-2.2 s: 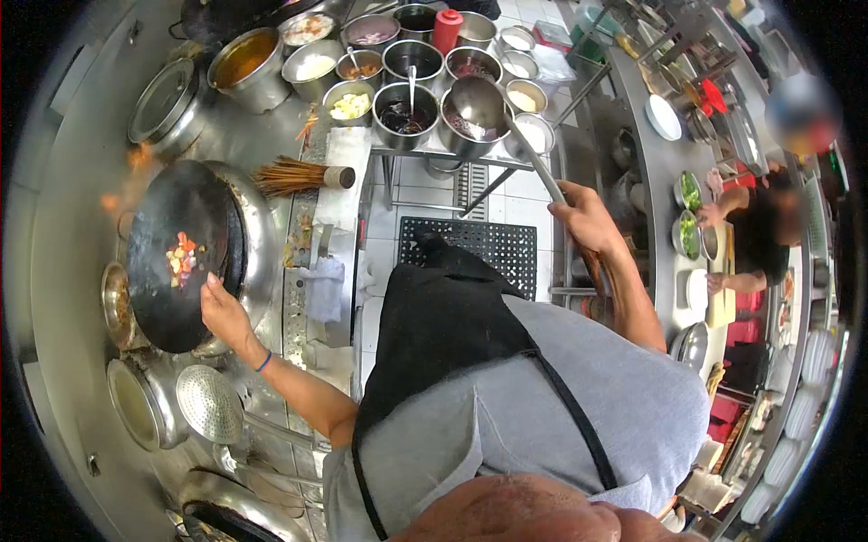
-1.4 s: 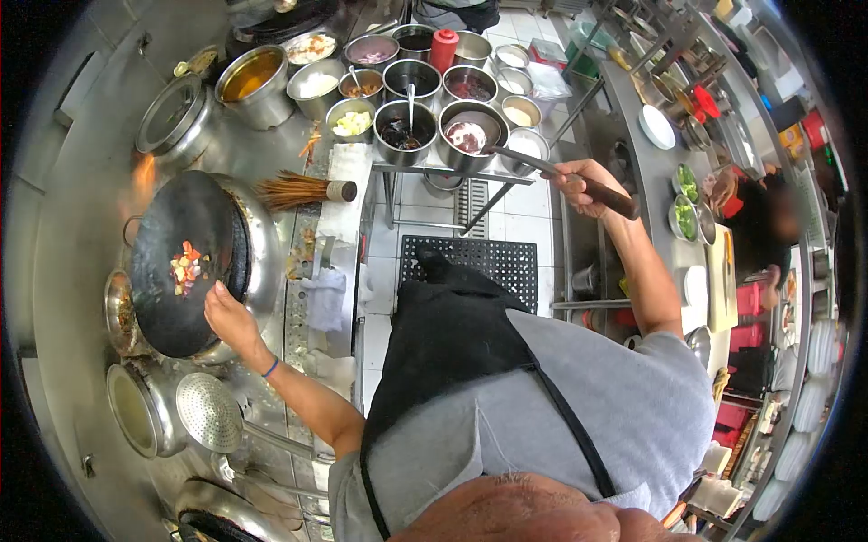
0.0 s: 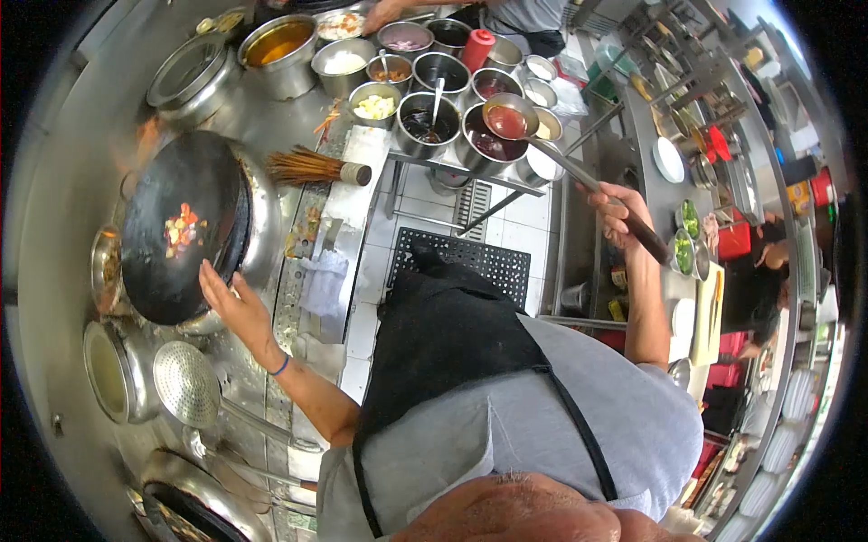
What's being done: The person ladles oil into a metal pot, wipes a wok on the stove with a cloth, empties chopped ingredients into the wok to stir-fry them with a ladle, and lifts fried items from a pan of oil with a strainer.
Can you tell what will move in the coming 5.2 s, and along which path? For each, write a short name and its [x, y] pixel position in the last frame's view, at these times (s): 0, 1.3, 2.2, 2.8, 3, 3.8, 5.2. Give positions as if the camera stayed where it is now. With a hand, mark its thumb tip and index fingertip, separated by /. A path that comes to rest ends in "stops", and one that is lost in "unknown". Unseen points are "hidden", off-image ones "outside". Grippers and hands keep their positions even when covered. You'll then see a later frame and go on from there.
long steel ladle with wooden handle: [556, 156] [205, 191] [214, 180] [98, 340] [96, 374] [109, 400] [184, 58]
shiny perforated steel skimmer: [199, 393] [199, 393] [199, 393] [201, 398] [206, 398] [227, 386] [227, 386]
left hand: [232, 275]/[204, 260] [216, 249]/[219, 259] [258, 367]/[242, 368] [269, 433]/[268, 442] [284, 433]/[271, 440] outside [347, 436]/[336, 437]
right hand: [604, 183]/[590, 186] [261, 204]/[239, 183] [280, 190]/[267, 186] [129, 328]/[134, 319] [120, 378]/[117, 371] [130, 396]/[131, 393] [184, 85]/[189, 78]

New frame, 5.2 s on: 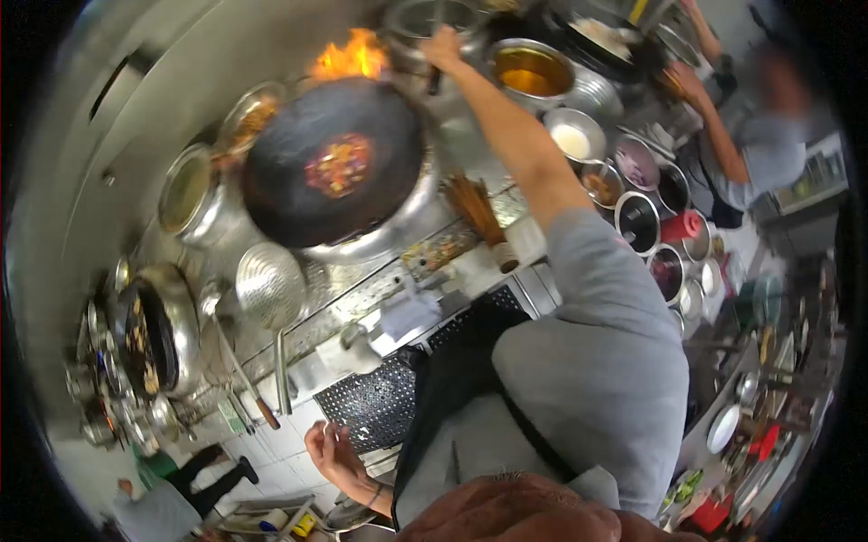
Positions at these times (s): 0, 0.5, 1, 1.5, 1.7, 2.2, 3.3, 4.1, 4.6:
long steel ladle with wooden handle: [439, 16] [454, 28] [484, 13] [458, 20] [491, 19] [624, 110] [606, 191] [601, 197] [604, 203]
left hand: [327, 435]/[318, 429] [347, 403]/[340, 399] [334, 360]/[328, 354] [322, 395]/[318, 391] [316, 362]/[312, 357] [452, 290]/[458, 287] [551, 167]/[560, 149] stops
right hand: [424, 43]/[433, 38] [455, 22]/[459, 27] [490, 30]/[492, 34] [467, 22]/[478, 28] [511, 21]/[522, 27] [663, 133]/[669, 153] [620, 250]/[624, 227] [607, 251]/[614, 229] [606, 251]/[614, 231]

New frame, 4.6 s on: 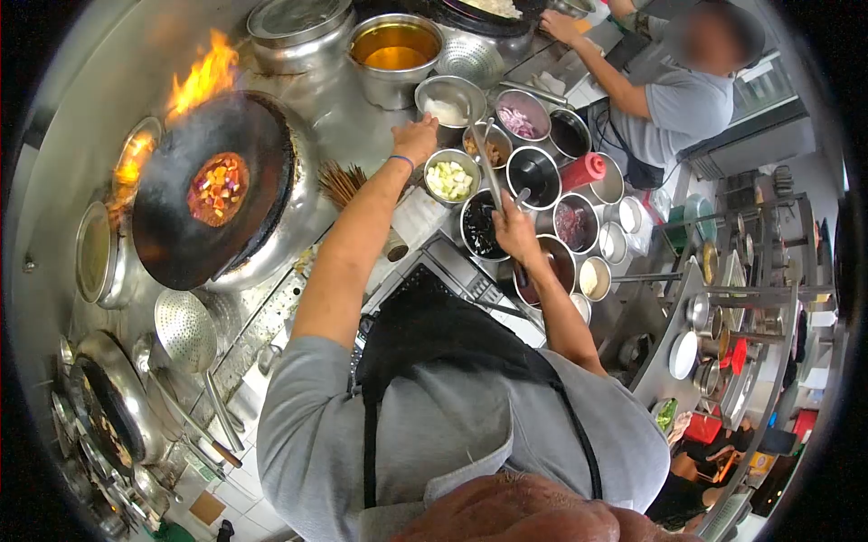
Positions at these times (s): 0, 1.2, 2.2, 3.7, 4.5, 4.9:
long steel ladle with wooden handle: [487, 165] [479, 149] [347, 138] [276, 180] [253, 177] [254, 167]
left hand: [430, 137]/[435, 123] [426, 153]/[440, 124] [342, 362]/[342, 330] [406, 276]/[405, 275] [368, 373]/[369, 375] [385, 423]/[389, 422]
right hand: [498, 214]/[505, 192] [491, 194]/[484, 190] [378, 221]/[356, 212] [302, 229]/[281, 206] [300, 216]/[273, 198] [245, 272]/[226, 252]

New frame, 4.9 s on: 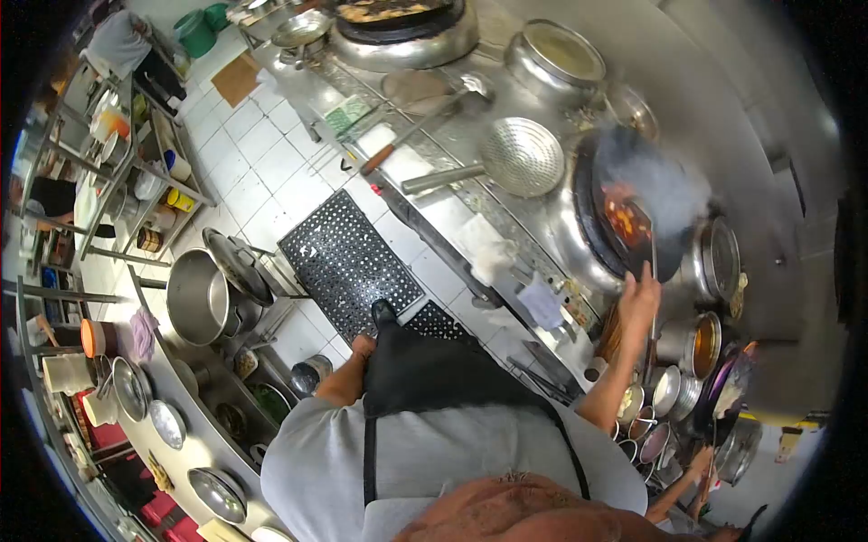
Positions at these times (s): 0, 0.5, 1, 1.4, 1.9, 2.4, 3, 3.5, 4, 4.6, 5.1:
wire mesh strainer: [410, 95] [410, 95] [422, 88] [422, 83] [459, 6] outside [412, 13] [375, 11] outside outside [410, 9]
left hand: [373, 337]/[370, 340] [298, 264]/[307, 275] [309, 259]/[313, 264] [344, 175]/[341, 182] [342, 137]/[342, 145] [279, 100]/[282, 106] [253, 230]/[256, 232] [262, 202]/[266, 204] [263, 221]/[266, 222] [293, 62]/[298, 65] [274, 76]/[282, 80]
right hand: [631, 276]/[646, 263] [330, 171]/[328, 177] [346, 143]/[357, 140] [375, 157]/[387, 142] [398, 63]/[412, 51] [446, 14]/[453, 8] [376, 11]/[380, 13] [365, 15]/[362, 12] [371, 15]/[373, 11] [370, 13]/[372, 10] [399, 20]/[400, 19]

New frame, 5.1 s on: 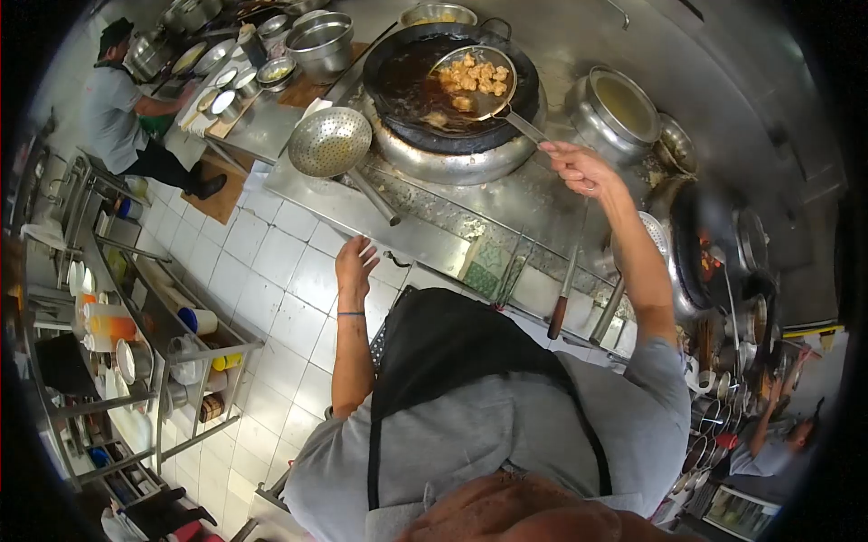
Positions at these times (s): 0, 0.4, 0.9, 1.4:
wire mesh strainer: [480, 89] [436, 105] [407, 78] [346, 71]
left hand: [357, 238]/[363, 236] [386, 173]/[404, 187] [367, 189]/[365, 197] [351, 194]/[347, 199]
right hand: [556, 157]/[545, 147] [521, 171]/[505, 159] [500, 167]/[486, 155] [456, 167]/[444, 149]

